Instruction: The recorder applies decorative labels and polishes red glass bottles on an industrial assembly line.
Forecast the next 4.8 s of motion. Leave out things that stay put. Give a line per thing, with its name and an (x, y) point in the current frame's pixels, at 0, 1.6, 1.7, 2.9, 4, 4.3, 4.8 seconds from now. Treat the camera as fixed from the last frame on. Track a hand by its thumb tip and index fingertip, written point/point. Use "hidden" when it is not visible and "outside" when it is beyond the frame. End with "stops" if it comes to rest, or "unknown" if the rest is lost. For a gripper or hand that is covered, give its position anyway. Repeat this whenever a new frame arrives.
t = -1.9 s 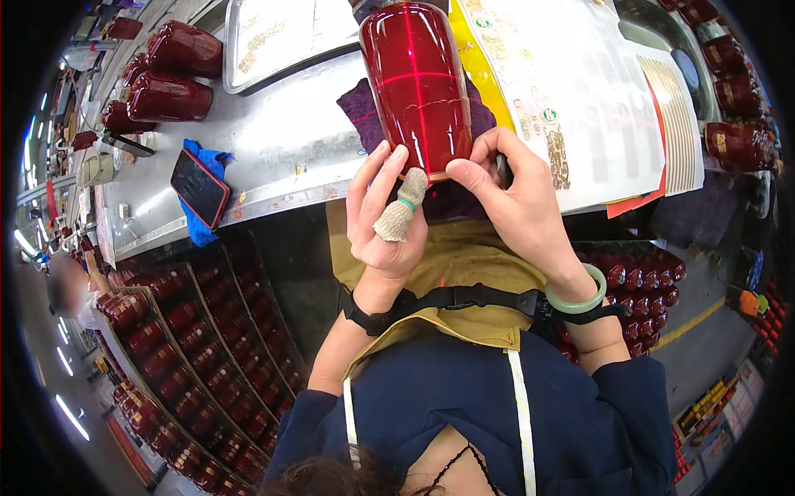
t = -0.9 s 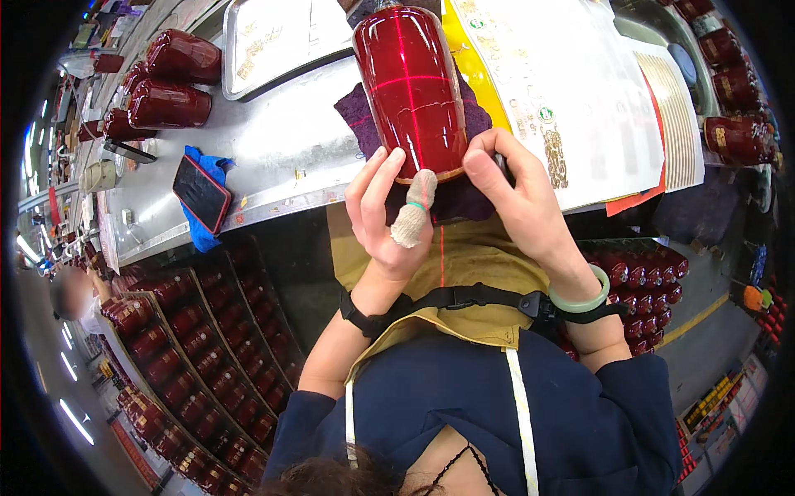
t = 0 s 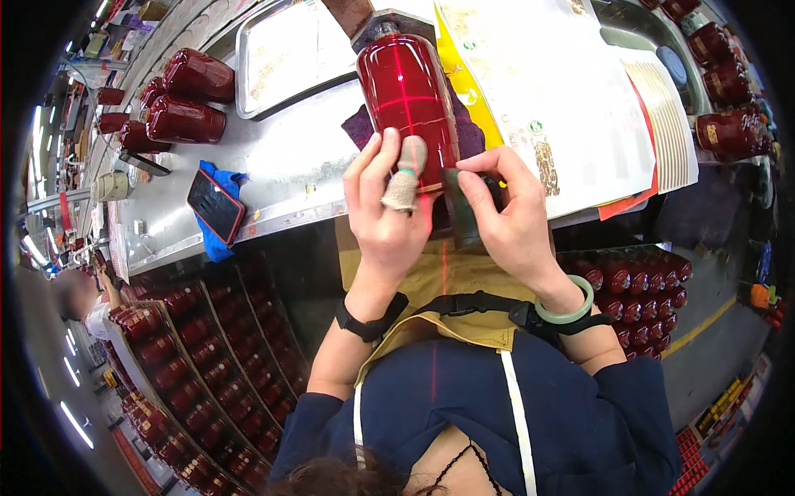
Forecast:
red glass bottle: (407, 109) (411, 110) (413, 110) (412, 112) (414, 114) (435, 107) (414, 112)
dark green scraper card: (467, 205) (486, 190) (490, 190) (522, 144) hidden hidden hidden
left hand: (412, 183)/(413, 139) (412, 185)/(382, 139) (411, 187)/(383, 141) (433, 185)/(382, 117) (427, 189)/(379, 119) (442, 178)/(398, 106) (435, 193)/(384, 116)
right hand: (464, 177)/(465, 170) (485, 164)/(488, 162) (491, 162)/(494, 161) (526, 116)/(516, 114) (604, 46)/(597, 43) (649, 40)/(642, 39) (489, 8)/(491, 10)

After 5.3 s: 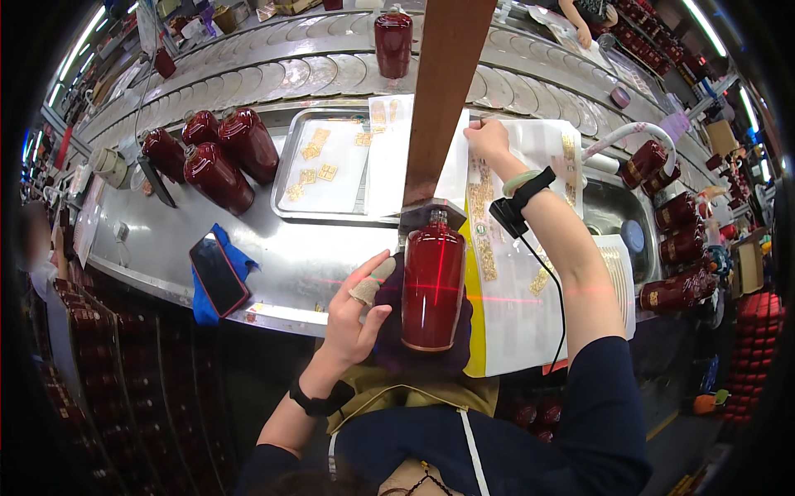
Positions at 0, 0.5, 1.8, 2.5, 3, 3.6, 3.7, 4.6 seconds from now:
red glass bottle: (393, 43) (393, 43) (303, 99) (276, 248) (271, 246) (274, 232) stops
white backing paper sheet: (397, 155) (391, 150) (536, 106) (679, 362) (620, 345) hidden hidden hidden
left hand: (391, 302)/(387, 266) (343, 170)/(334, 136) (276, 62)/(251, 44) (266, 212)/(236, 194) (277, 225)/(230, 206) (280, 238)/(226, 216) (261, 248)/(205, 241) (438, 348)/(404, 261)
right hand: (462, 131)/(466, 137) (441, 148)/(444, 141) (553, 89)/(544, 86) (679, 380)/(678, 376) (603, 357)/(601, 357) (600, 253)/(598, 243) (529, 217)/(527, 210) (570, 212)/(570, 211)

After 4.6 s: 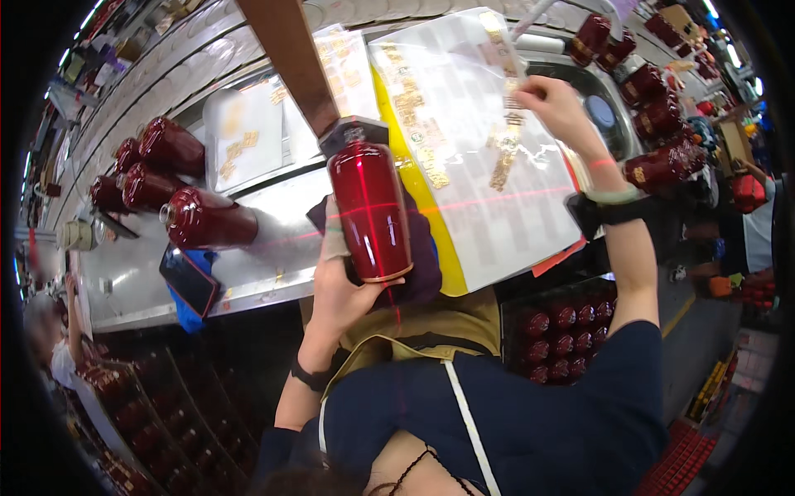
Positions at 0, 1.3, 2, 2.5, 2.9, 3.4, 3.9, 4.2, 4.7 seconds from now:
dark green scraper card: hidden (425, 157) (416, 153) (417, 153) (417, 152) (428, 185) (429, 185) (430, 184) (418, 138)
gold character decal: (513, 109) (380, 183) (377, 194) stops
left hand: (407, 276)/(339, 195) (382, 203)/(354, 162) (382, 211)/(351, 169) (378, 208)/(348, 169) (377, 207)/(347, 169) (359, 188)/(340, 160) (360, 187)/(338, 156) unknown
right hand: (516, 97)/(517, 96) (392, 164)/(387, 147) (362, 168)/(379, 145) (365, 163)/(380, 146) (365, 163)/(382, 146) (382, 186)/(395, 151) (381, 190)/(397, 150) (381, 190)/(398, 151) (418, 134)/(410, 112)

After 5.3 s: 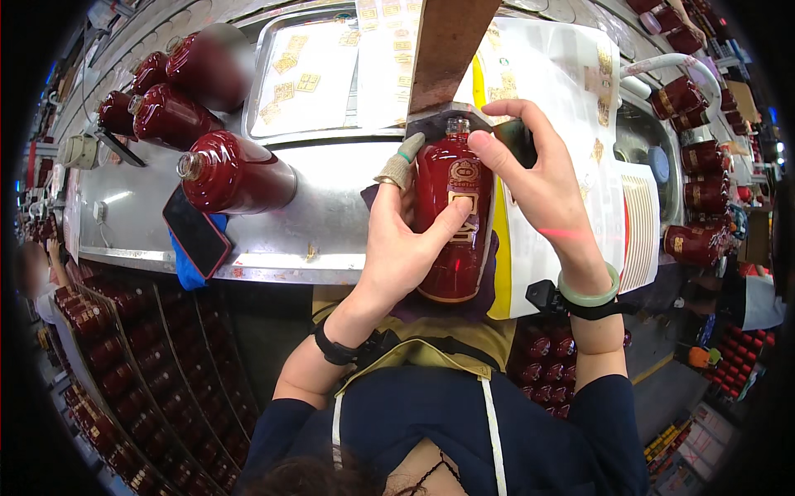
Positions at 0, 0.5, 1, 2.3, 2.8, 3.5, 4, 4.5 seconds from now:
dark green scraper card: (514, 141) (483, 118) (512, 161) (525, 150) (535, 163) (459, 260) (431, 230) (460, 307)
left hand: (467, 202)/(423, 142) (467, 201)/(427, 139) (450, 158)/(445, 131) (472, 225)/(417, 148) (461, 220)/(423, 153) (373, 194)/(393, 162) (355, 194)/(382, 163) (451, 257)/(458, 173)
right hand: (475, 143)/(489, 122) (505, 124)/(482, 99) (462, 160)/(477, 141) (533, 146)/(527, 108) (541, 164)/(538, 138) (485, 270)/(469, 270) (465, 231)/(442, 215) (486, 304)/(481, 295)

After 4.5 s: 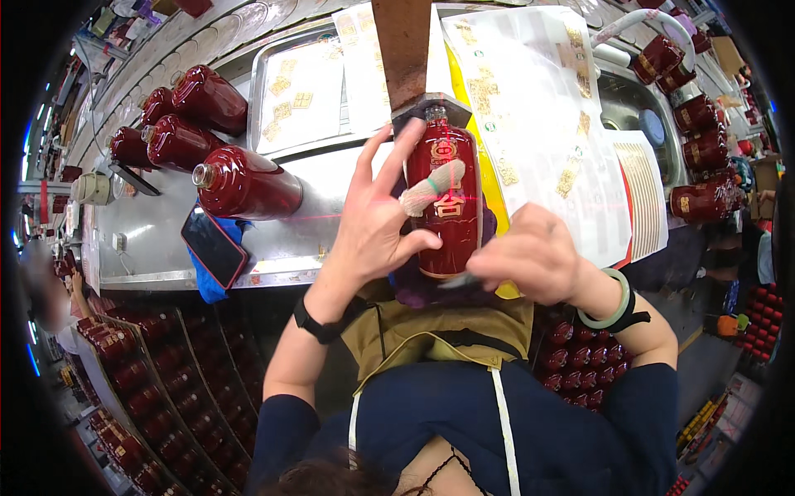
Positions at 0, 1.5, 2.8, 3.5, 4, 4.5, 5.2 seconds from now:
red glass bottle: (445, 198) (446, 196) (399, 244) (456, 190) (444, 199) stops
dark green scraper card: (460, 280) (472, 120) (442, 212) (515, 159) (626, 135) (610, 159) (549, 238)
gold character decal: (447, 177) (450, 170) (387, 214) (456, 172) (442, 179) stops
gold band decal with green emblem: (573, 161) (573, 161) (573, 161) (573, 161) (573, 161) (593, 130) (470, 254)
left hand: (442, 230)/(440, 156) (448, 250)/(412, 183) (337, 256)/(339, 206) (479, 273)/(448, 183) (420, 243)/(412, 173) (389, 223)/(398, 172) (459, 249)/(448, 180)
right hand: (487, 276)/(477, 264) (493, 133)/(479, 112) (460, 210)/(437, 212) (517, 145)/(520, 126) (609, 124)/(618, 126) (595, 127)/(602, 131) (504, 238)/(487, 230)

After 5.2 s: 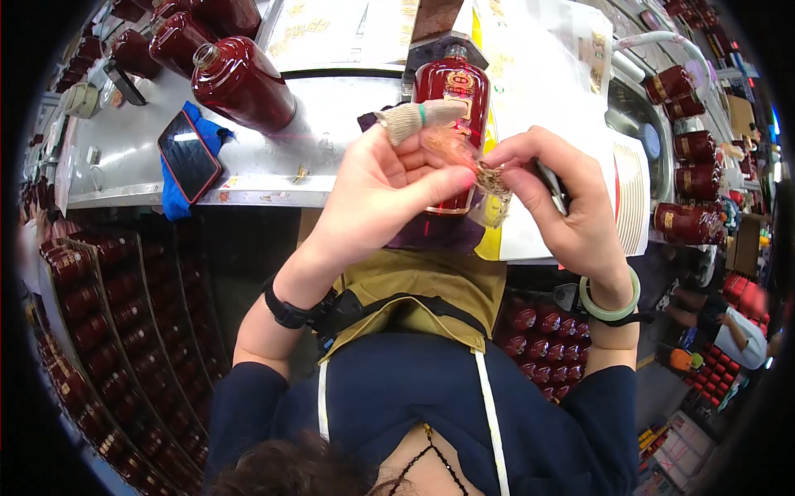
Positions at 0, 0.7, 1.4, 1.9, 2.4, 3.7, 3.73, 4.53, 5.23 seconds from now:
dark green scraper card: (555, 184) (508, 198) (525, 175) (518, 173) (517, 174) (517, 174) (516, 174) (503, 190) (504, 186)
gold band decal with green emblem: (478, 174) (436, 198) (444, 164) stops
left hand: (460, 177)/(459, 110) (384, 184)/(393, 158) (375, 157)/(386, 146) (407, 161)/(394, 145) (409, 158)/(395, 139) (406, 159)/(394, 140) (407, 159)/(394, 139) (430, 159)/(405, 115) (434, 183)/(405, 116)
right hand: (508, 176)/(493, 162) (467, 215)/(487, 180) (491, 167)/(493, 171) (480, 168)/(487, 172) (481, 168)/(486, 172) (479, 171)/(487, 170) (479, 171)/(487, 170) (450, 197)/(489, 148) (458, 187)/(480, 148)

